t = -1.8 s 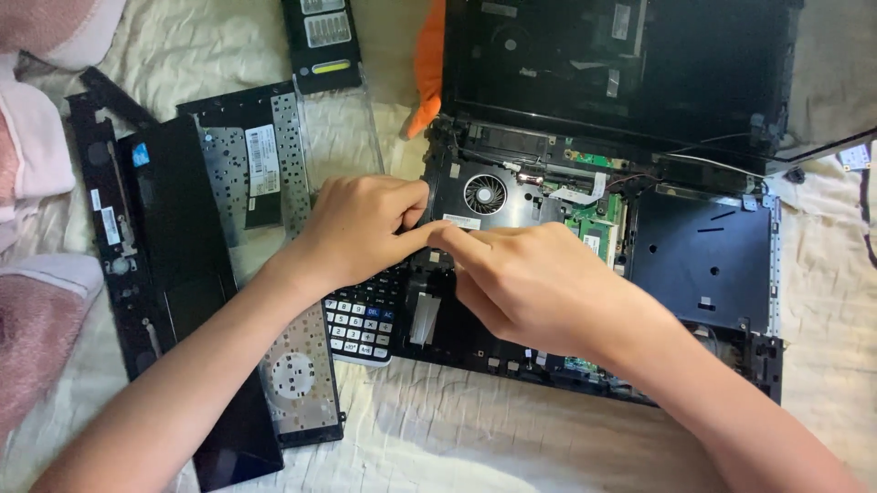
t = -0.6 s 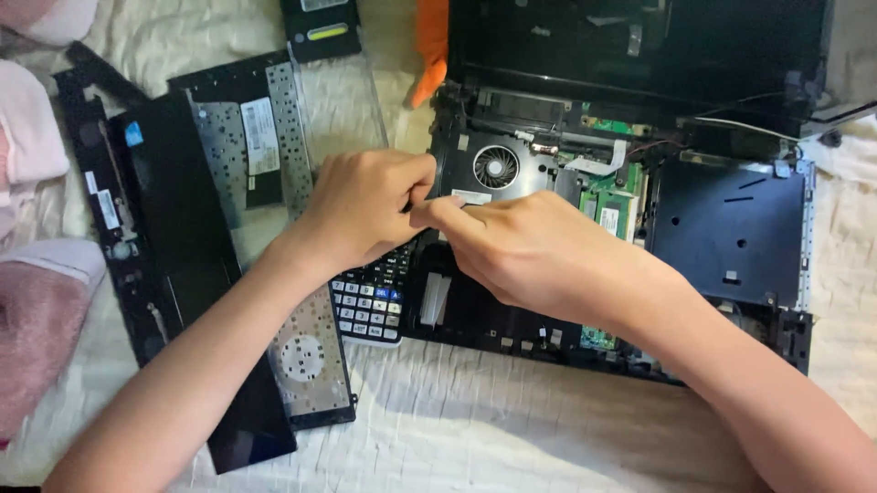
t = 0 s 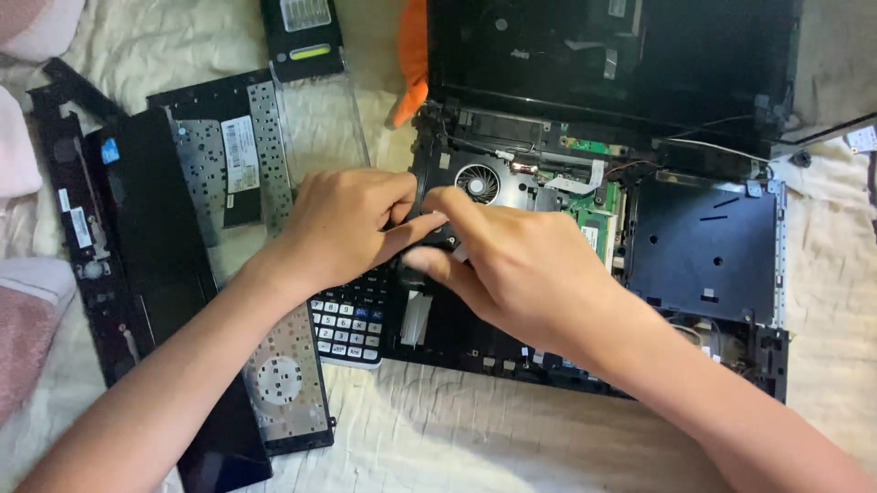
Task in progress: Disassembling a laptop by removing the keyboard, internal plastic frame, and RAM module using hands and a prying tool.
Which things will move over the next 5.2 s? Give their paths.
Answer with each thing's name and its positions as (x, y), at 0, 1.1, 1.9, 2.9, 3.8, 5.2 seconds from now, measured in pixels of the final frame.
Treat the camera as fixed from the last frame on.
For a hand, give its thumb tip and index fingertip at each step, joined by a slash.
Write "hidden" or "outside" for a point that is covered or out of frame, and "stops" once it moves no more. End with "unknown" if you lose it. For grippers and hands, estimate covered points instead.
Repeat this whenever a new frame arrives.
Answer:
left hand: (430, 220)/(387, 219) (422, 221)/(390, 218) (424, 222)/(387, 222) (425, 214)/(378, 223) (450, 254)/(463, 240) (451, 273)/(470, 257)
right hand: (426, 257)/(438, 215) (452, 254)/(419, 201) (455, 260)/(419, 210) (448, 285)/(413, 246) (497, 310)/(484, 146) (724, 278)/(710, 256)

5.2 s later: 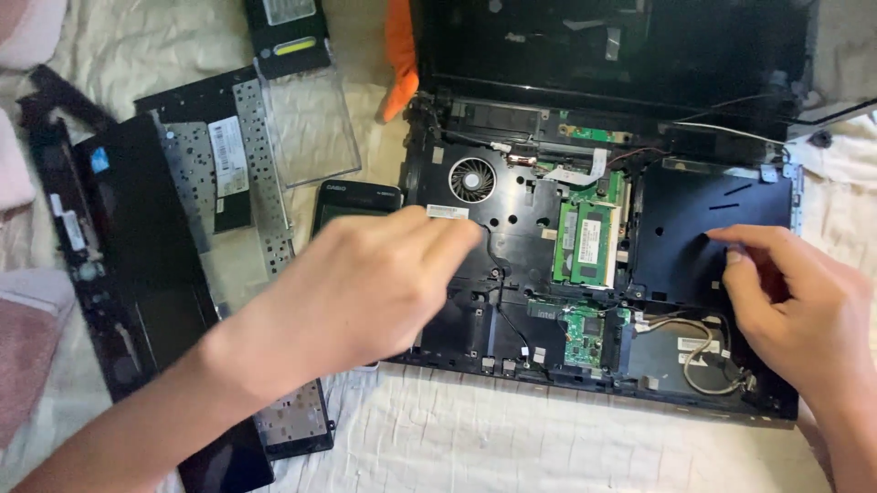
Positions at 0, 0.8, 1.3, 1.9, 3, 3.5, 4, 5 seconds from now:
left hand: (436, 263)/(456, 245) (443, 257)/(481, 210) (433, 258)/(470, 207) (440, 238)/(433, 238) (444, 263)/(473, 223) (477, 256)/(425, 244) (454, 244)/(459, 191) (502, 269)/(481, 280)

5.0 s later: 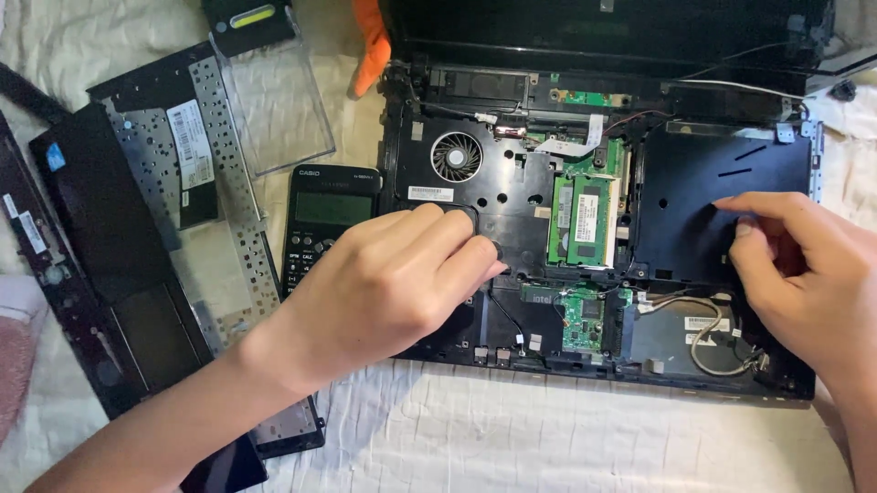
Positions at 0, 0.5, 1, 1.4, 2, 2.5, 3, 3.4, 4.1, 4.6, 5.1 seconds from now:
left hand: (491, 254)/(466, 269) (488, 263)/(463, 273) (453, 275)/(460, 273) (443, 272)/(449, 281) (462, 266)/(467, 269) (495, 254)/(438, 263) (487, 260)/(503, 240) (496, 273)/(533, 239) (518, 262)/(562, 220) (489, 267)/(528, 231) (489, 253)/(506, 240)

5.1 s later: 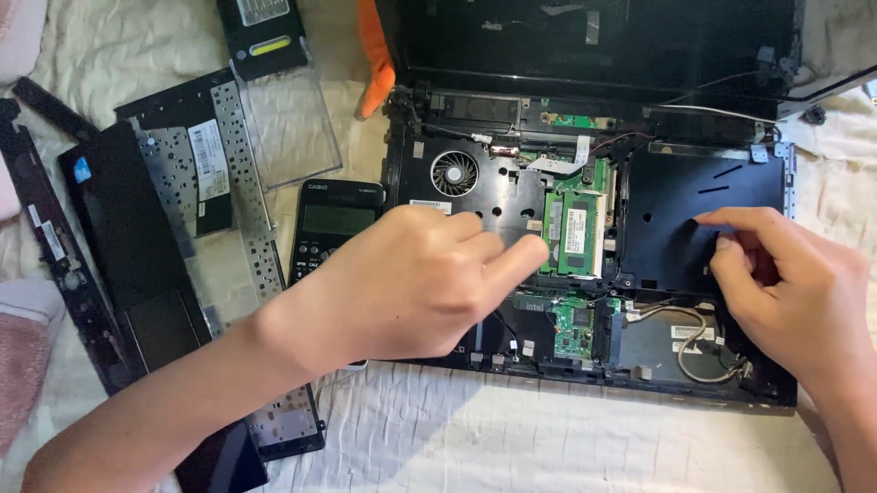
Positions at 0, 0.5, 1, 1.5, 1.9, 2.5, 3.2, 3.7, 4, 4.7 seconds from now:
small white screwdriver: hidden hidden (508, 255) (493, 251) (552, 270) (560, 243) (523, 216) (439, 248) (453, 240) (460, 253)
left hand: (490, 268)/(506, 255) (512, 272)/(494, 260) (516, 271)/(519, 221) (525, 262)/(486, 232) (498, 251)/(496, 237) (394, 243)/(349, 220) (397, 244)/(353, 208) (392, 248)/(347, 218) (395, 251)/(344, 225) (397, 251)/(353, 219)
right hand: (731, 245)/(714, 221) (729, 249)/(711, 224) (731, 250)/(712, 224) (731, 246)/(714, 221) (734, 244)/(716, 221) (727, 251)/(714, 222) (545, 215)/(544, 199) (446, 269)/(420, 252) (418, 255)/(419, 245) (428, 263)/(425, 252)

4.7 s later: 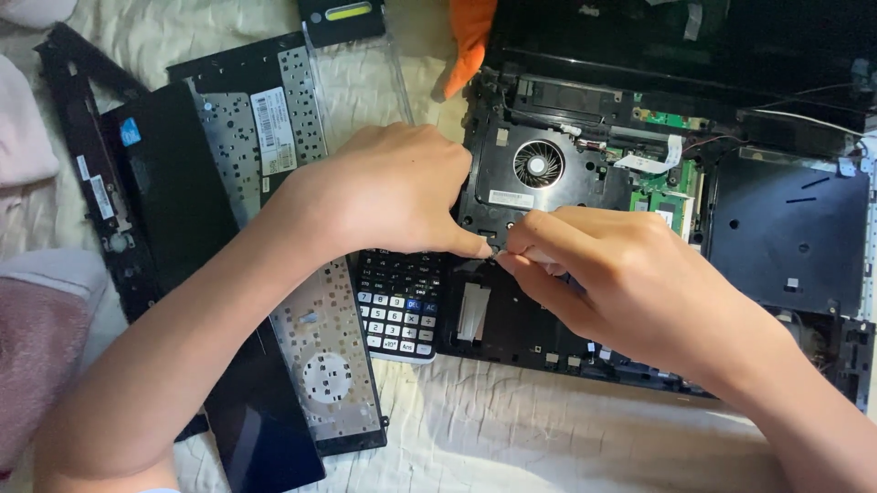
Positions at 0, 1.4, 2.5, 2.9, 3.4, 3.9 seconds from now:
left hand: (471, 251)/(421, 214) (470, 241)/(422, 207) (504, 272)/(521, 247) (507, 273)/(527, 272) (526, 298)/(548, 243) (505, 272)/(546, 270)
right hand: (525, 267)/(529, 256) (541, 265)/(544, 255) (508, 250)/(532, 213) (592, 301)/(540, 257) (504, 247)/(565, 267) (592, 303)/(560, 266)

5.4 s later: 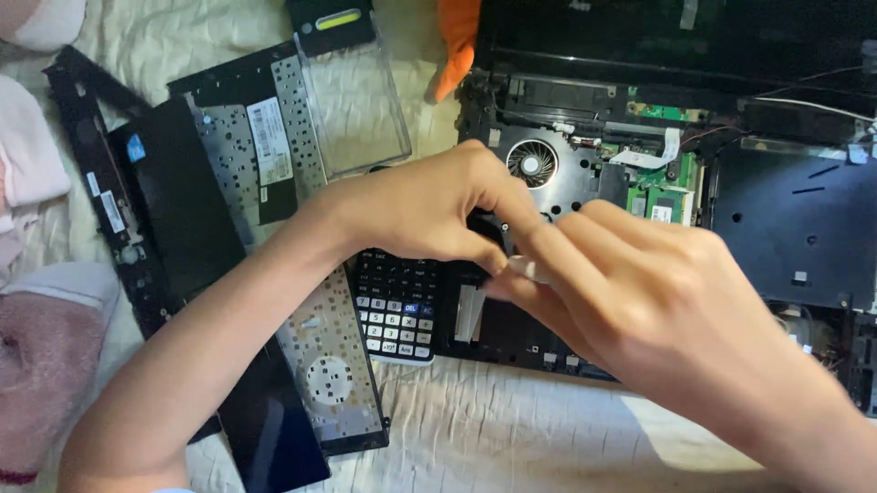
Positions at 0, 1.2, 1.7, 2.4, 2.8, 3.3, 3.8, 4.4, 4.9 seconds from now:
small white screwdriver: (529, 270) hidden hidden (531, 199) hidden hidden hidden (571, 273) (591, 260)
left hand: (496, 274)/(536, 265) (493, 296)/(529, 264) (479, 256)/(552, 235) (443, 217)/(536, 198) (509, 235)/(552, 238) (522, 244)/(558, 250) (566, 292)/(553, 274) (555, 289)/(587, 270) (553, 269)/(576, 267)
right hand: (515, 271)/(520, 237) (547, 276)/(539, 266) (520, 280)/(506, 257) (511, 253)/(514, 236) (606, 295)/(607, 273) (586, 291)/(571, 252) (565, 304)/(584, 277) (604, 299)/(585, 248) (579, 266)/(631, 279)

